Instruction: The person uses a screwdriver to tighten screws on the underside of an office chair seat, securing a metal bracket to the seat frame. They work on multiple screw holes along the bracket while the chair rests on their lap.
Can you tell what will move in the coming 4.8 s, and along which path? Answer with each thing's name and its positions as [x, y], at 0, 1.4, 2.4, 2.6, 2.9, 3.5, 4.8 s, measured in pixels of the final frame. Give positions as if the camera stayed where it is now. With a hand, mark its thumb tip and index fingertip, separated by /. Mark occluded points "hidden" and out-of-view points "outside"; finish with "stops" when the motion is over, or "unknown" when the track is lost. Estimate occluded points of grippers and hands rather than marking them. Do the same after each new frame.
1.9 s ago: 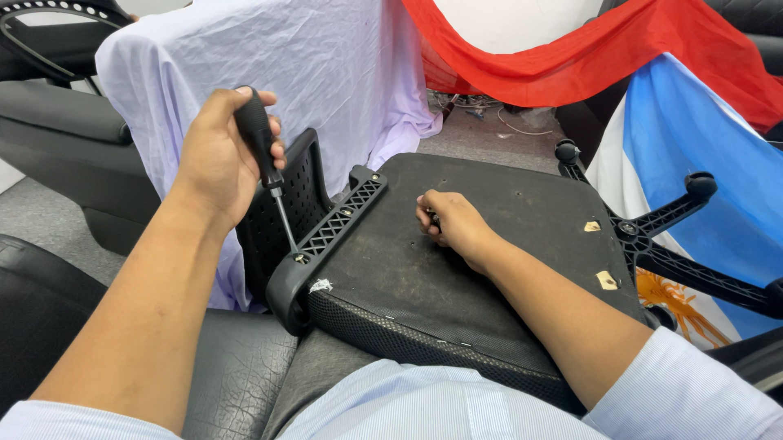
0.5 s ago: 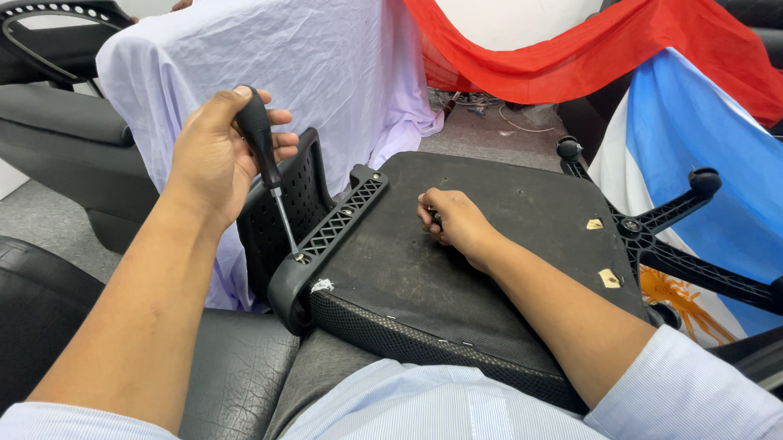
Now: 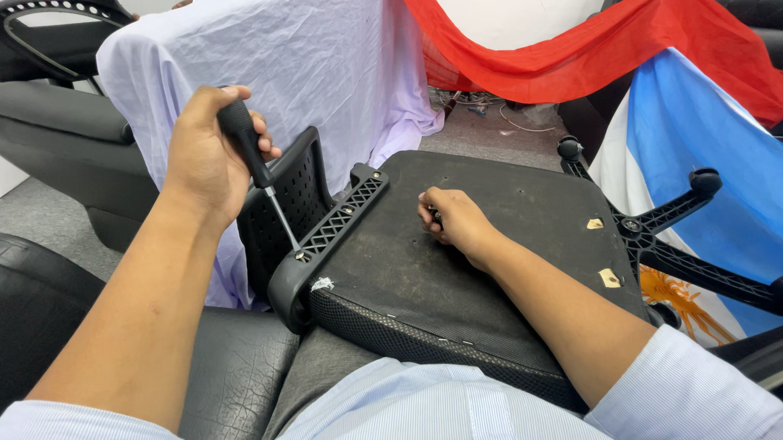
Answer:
black-handled screwdriver: [262, 177] [298, 243] [310, 234] [312, 237] [306, 221] stops
handful of dark screws: [434, 216] [434, 219] [414, 223] [413, 223] [408, 229] hidden hidden
left hand: [234, 89]/[243, 95] [260, 182]/[284, 197] [263, 197]/[291, 208] [260, 200]/[287, 209] [239, 214]/[264, 218] [240, 215]/[260, 218] [246, 207]/[264, 212]
right hand: [425, 196]/[433, 223] [423, 197]/[432, 223] [401, 210]/[405, 212] [402, 202]/[405, 213] [379, 190]/[398, 218] [329, 248]/[316, 244] [312, 255]/[317, 255]

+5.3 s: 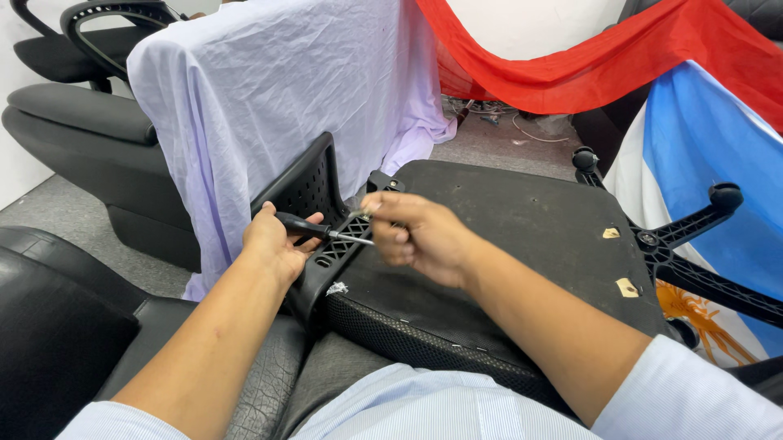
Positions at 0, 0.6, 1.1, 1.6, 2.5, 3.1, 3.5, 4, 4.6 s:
black-handled screwdriver: [325, 232] [335, 244] [330, 249] [328, 228] [346, 243] [348, 240] [349, 234] [336, 166] [375, 118]
black chair seat with armrest: [489, 275] [489, 277] [484, 284] [479, 266] [495, 262] [505, 251] [511, 254] stops
handful of dark screws: hidden [497, 192] [498, 211] [513, 211] hidden hidden hidden hidden hidden
metal screw: [358, 214] [493, 173] hidden hidden hidden hidden hidden hidden hidden
left hand: [265, 207]/[280, 217] [284, 195]/[295, 210] [288, 183]/[304, 202] [295, 148]/[329, 173] [311, 156]/[335, 191] [314, 156]/[337, 186] [320, 153]/[341, 181] [294, 71]/[313, 99] [349, 9]/[373, 37]
right hand: [378, 205]/[375, 215] [506, 167]/[501, 168] [493, 192]/[495, 187] [506, 187]/[510, 189] [432, 182]/[425, 198] [423, 187]/[407, 186] [426, 194]/[412, 195] [432, 198]/[419, 200] [434, 199]/[422, 200]

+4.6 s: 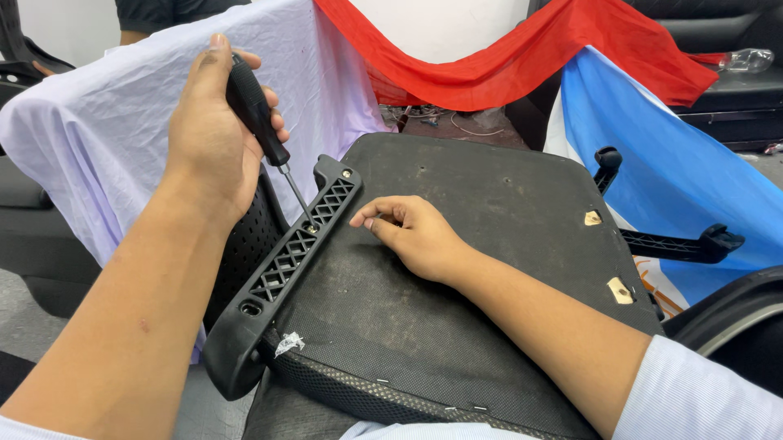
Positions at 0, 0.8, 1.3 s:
black-handled screwdriver: [276, 154] [286, 153] [302, 165]
left hand: [212, 40]/[253, 66] [245, 35]/[278, 63] [300, 61]/[292, 83]

